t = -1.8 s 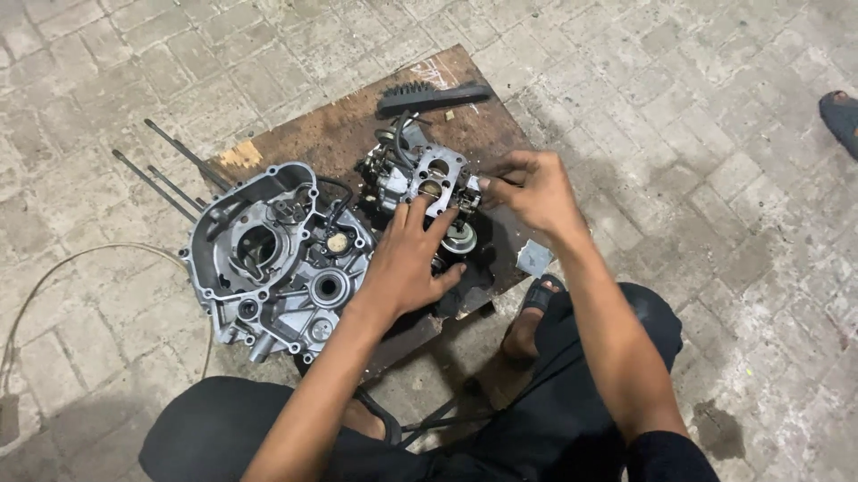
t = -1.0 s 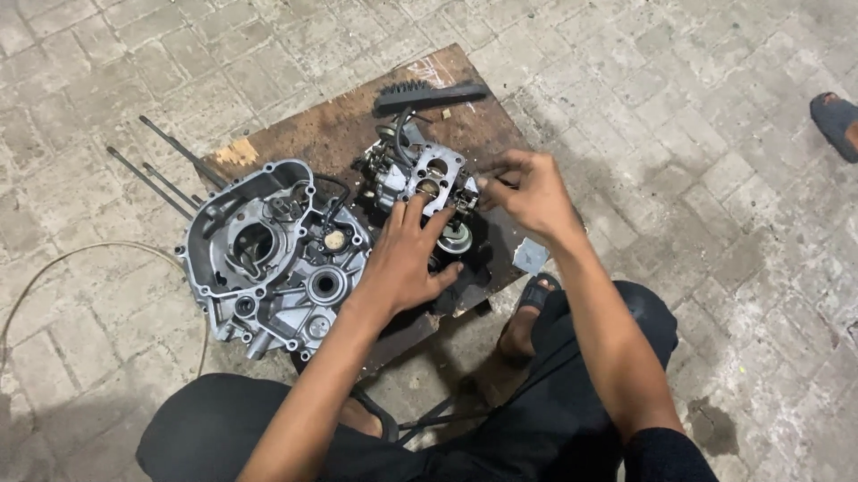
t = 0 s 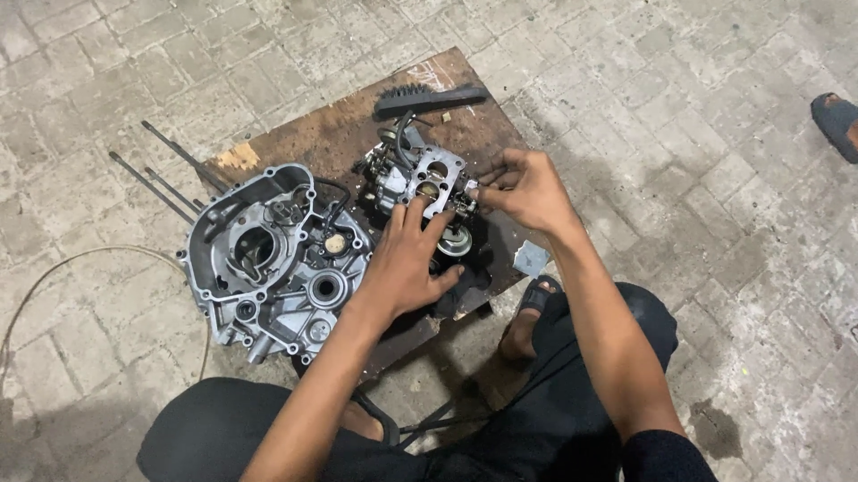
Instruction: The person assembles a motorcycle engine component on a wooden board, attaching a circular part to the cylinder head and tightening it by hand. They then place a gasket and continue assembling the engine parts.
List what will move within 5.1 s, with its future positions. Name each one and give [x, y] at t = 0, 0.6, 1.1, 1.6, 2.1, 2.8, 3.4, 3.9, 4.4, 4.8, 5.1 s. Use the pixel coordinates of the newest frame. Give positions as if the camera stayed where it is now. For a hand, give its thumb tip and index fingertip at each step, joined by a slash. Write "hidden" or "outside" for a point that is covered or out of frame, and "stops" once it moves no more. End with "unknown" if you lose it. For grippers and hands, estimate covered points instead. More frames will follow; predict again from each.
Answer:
left hand: [457, 277]/[451, 218] [460, 278]/[454, 218] [453, 266]/[456, 213] [440, 239]/[441, 237] [325, 245]/[327, 236] [292, 294]/[298, 281] [307, 265]/[302, 259] [402, 252]/[409, 239] [419, 248]/[426, 242] [407, 243]/[418, 239] [391, 240]/[403, 236]
right hand: [472, 201]/[477, 180] [478, 195]/[481, 179] [488, 195]/[495, 182] [504, 216]/[507, 205] [516, 197]/[521, 183] [556, 209]/[561, 198] [466, 224]/[474, 208] [407, 260]/[407, 244] [428, 257]/[425, 253] [418, 251]/[424, 229] [406, 241]/[403, 234]

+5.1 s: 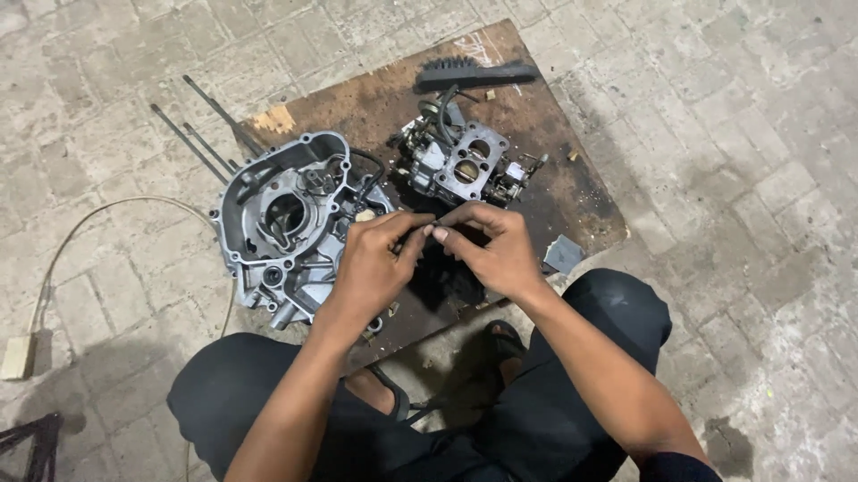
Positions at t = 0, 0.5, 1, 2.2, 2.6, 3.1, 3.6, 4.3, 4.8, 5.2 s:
left hand: [424, 225]/[437, 222] [421, 227]/[429, 223] [431, 217]/[437, 180] stops
right hand: [439, 227]/[436, 219] [437, 209]/[442, 205] [458, 175]/[460, 170] [469, 174]/[471, 167] [455, 181]/[457, 181] [452, 202]/[447, 190] [469, 182]/[464, 173] [450, 215]/[446, 169] [449, 234]/[447, 182] [446, 225]/[448, 176]

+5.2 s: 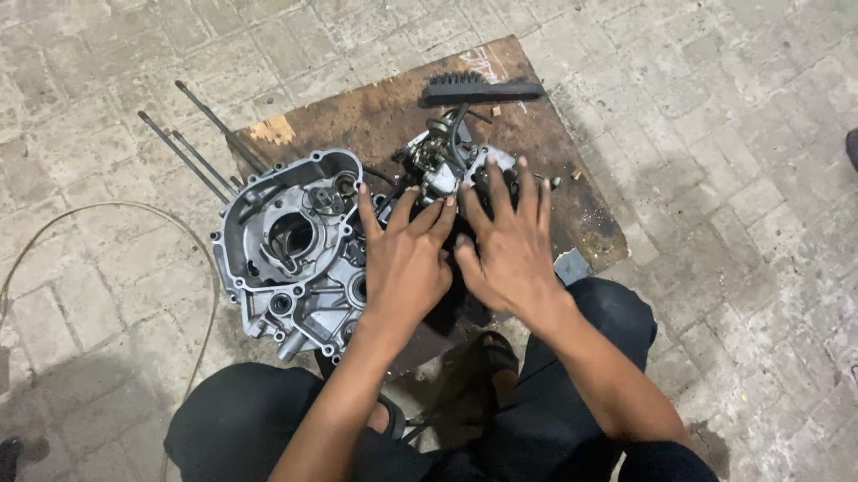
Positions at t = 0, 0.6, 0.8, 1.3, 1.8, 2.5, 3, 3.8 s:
metal twin-barrel carburetor: [463, 171] [464, 172] [465, 174] [469, 174] [477, 174] [495, 204] [502, 195] [513, 199]
left hand: [439, 254]/[452, 206] [441, 253]/[454, 205] [439, 253]/[449, 209] [438, 254]/[454, 208] [441, 250]/[457, 204] [469, 254]/[477, 205] [541, 244]/[518, 174] [525, 238]/[506, 176]
right hand: [464, 250]/[464, 198] [471, 231]/[472, 182] [463, 273]/[457, 220] [471, 245]/[471, 199] [464, 218]/[464, 211] [532, 200]/[544, 198] [585, 181]/[587, 177] [551, 190]/[543, 194]

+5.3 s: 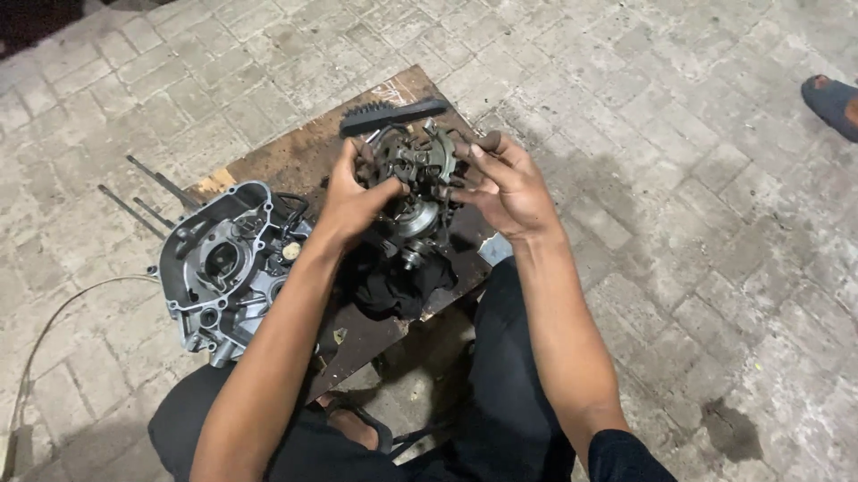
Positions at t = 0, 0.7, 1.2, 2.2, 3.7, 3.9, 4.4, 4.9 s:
metal twin-barrel carburetor: [413, 177] [400, 167] [395, 186] [414, 198] [418, 196] [412, 192] stops
left hand: [399, 190]/[366, 164] [409, 212]/[368, 117] [399, 261]/[391, 185] [398, 234]/[389, 220] [388, 234]/[385, 219] stops
right hand: [474, 152]/[477, 151] [402, 157]/[406, 144] [400, 211]/[401, 203] [448, 235]/[452, 220] [452, 225]/[452, 213] [440, 226]/[437, 220] [436, 217]/[440, 214] [438, 215]/[454, 222]

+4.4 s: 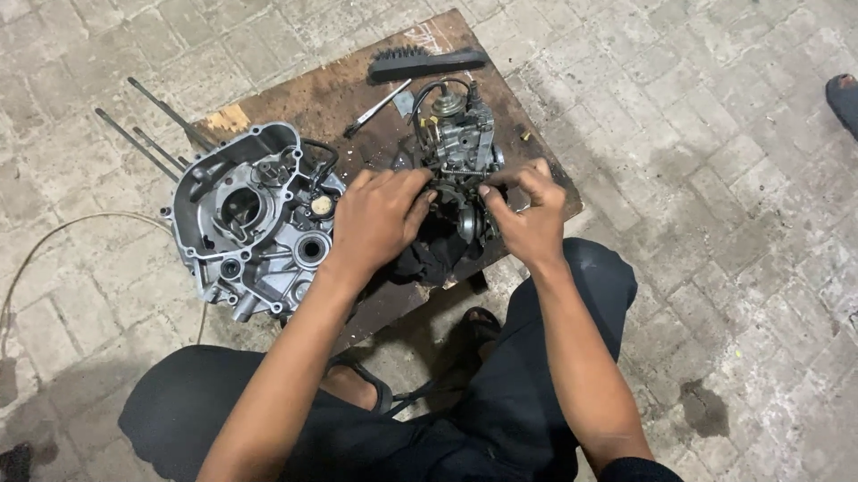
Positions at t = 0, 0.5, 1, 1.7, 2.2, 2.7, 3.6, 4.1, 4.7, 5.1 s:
right hand: [485, 185]/[490, 182] [486, 183]/[505, 192] [489, 184]/[509, 199] [485, 186]/[504, 197] [487, 185]/[507, 198] [484, 185]/[502, 197] [485, 185]/[502, 198] [485, 185]/[503, 197] [487, 189]/[497, 189] [486, 184]/[500, 188]

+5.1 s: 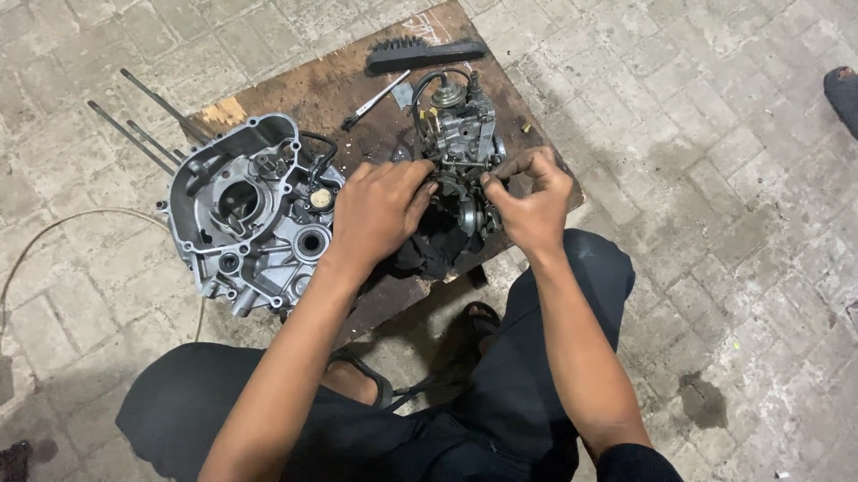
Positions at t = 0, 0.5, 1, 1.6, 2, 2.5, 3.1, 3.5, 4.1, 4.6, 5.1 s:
metal twin-barrel carburetor: [457, 145] [460, 146] [460, 143] [463, 145] [463, 145] [463, 144] [464, 146] [464, 146] [464, 147] [461, 146] [479, 151]
left hand: [431, 189]/[430, 172] [430, 190]/[429, 173] [432, 187]/[430, 171] [430, 188]/[430, 172] [432, 185]/[431, 171] [431, 186]/[428, 170] [431, 186]/[429, 171] [429, 186]/[431, 172] [431, 186]/[429, 169] [429, 189]/[428, 172] [492, 185]/[445, 137]
right hand: [488, 175]/[503, 179] [515, 161]/[519, 149] [510, 160]/[505, 149] [540, 171]/[537, 162] [519, 206]/[521, 191] [523, 210]/[519, 198] [510, 212]/[512, 214] [501, 204]/[513, 211] [502, 206]/[512, 214] [521, 199]/[519, 198] [526, 184]/[528, 176]

